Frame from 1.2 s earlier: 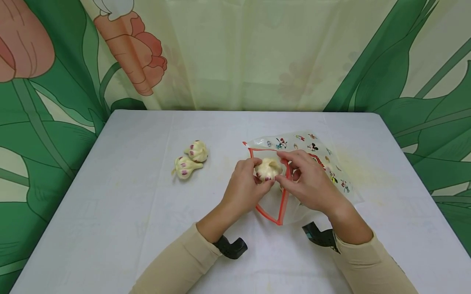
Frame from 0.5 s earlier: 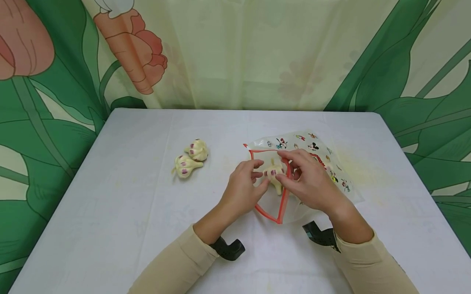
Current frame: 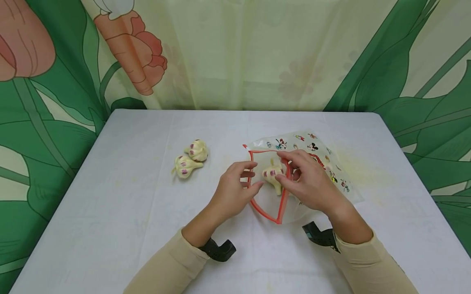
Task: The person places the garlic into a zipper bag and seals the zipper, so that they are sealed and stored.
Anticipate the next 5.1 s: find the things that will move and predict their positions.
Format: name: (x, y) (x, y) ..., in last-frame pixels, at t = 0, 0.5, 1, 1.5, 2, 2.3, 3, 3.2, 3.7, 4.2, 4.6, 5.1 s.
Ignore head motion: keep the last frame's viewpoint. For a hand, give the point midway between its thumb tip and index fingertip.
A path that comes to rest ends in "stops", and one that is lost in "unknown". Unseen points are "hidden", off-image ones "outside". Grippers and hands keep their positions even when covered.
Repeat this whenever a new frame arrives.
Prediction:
garlic bulb with purple marks: (185, 167) (185, 167) (185, 167) (185, 166) (186, 166) (186, 167) (187, 169) (187, 173) (203, 178) (231, 180) (244, 184) (250, 184)
left hand: (262, 175) (234, 166) (202, 163) (187, 160) (189, 163) (190, 165) (189, 168) (188, 172) (206, 179) (233, 182) (247, 185) (254, 185)

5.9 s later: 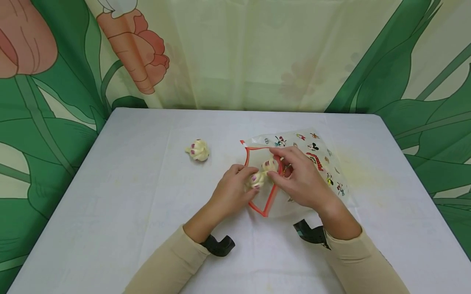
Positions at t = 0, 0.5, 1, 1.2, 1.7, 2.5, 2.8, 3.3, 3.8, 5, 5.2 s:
garlic bulb with purple marks: (257, 180) (262, 181) (264, 178) (265, 179) (268, 181) hidden hidden hidden hidden hidden hidden
left hand: (261, 182) (267, 183) (267, 182) (267, 182) (270, 183) (271, 182) (264, 181) (234, 162) (203, 147) (204, 150) (204, 151)

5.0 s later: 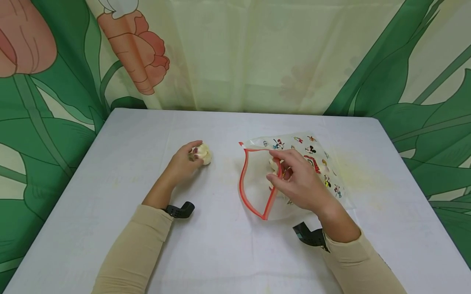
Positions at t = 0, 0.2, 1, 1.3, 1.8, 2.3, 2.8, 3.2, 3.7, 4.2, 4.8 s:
garlic bulb with purple marks: (201, 154) (203, 155) (208, 164) (210, 167) (219, 168) (230, 168) (247, 173) (250, 176) (253, 175) (259, 183) (264, 180)
left hand: (203, 151) (204, 152) (209, 160) (210, 162) (217, 163) (229, 168) (245, 175) (249, 178) (252, 178) (251, 181) (262, 188)

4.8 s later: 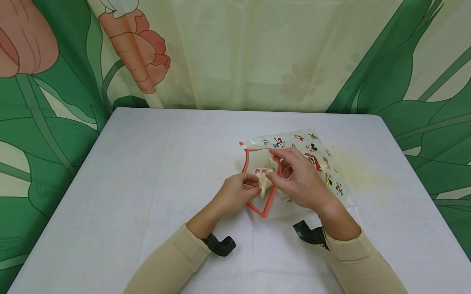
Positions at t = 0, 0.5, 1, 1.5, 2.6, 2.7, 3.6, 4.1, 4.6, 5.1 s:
garlic bulb with purple marks: (264, 178) (268, 168) (269, 166) (268, 169) (268, 169) (268, 169) (268, 169) (268, 169) (268, 169) hidden
left hand: (263, 187) (270, 182) (268, 178) (255, 164) (240, 151) (240, 151) (239, 154) (236, 151) (238, 153) (240, 154)
right hand: (271, 163) (271, 164) (271, 163) (271, 163) (271, 166) (270, 167) (268, 173) (272, 169) (265, 154) (246, 158)

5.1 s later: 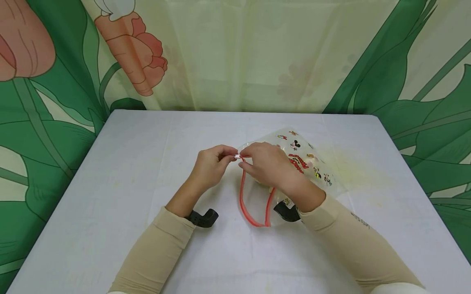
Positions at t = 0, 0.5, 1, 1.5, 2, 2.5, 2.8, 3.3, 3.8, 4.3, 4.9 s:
clear cartoon-print zipper bag with red seal: (287, 174) (289, 174) (290, 175) (281, 170) stops
left hand: (237, 155) (238, 157) (234, 156) (226, 153) (224, 151) (224, 153) (224, 153) (224, 154) stops
right hand: (243, 159) (243, 160) (255, 163) (261, 165) (264, 167) (265, 169) (265, 168) (263, 166) (260, 166) (259, 164) (260, 162)

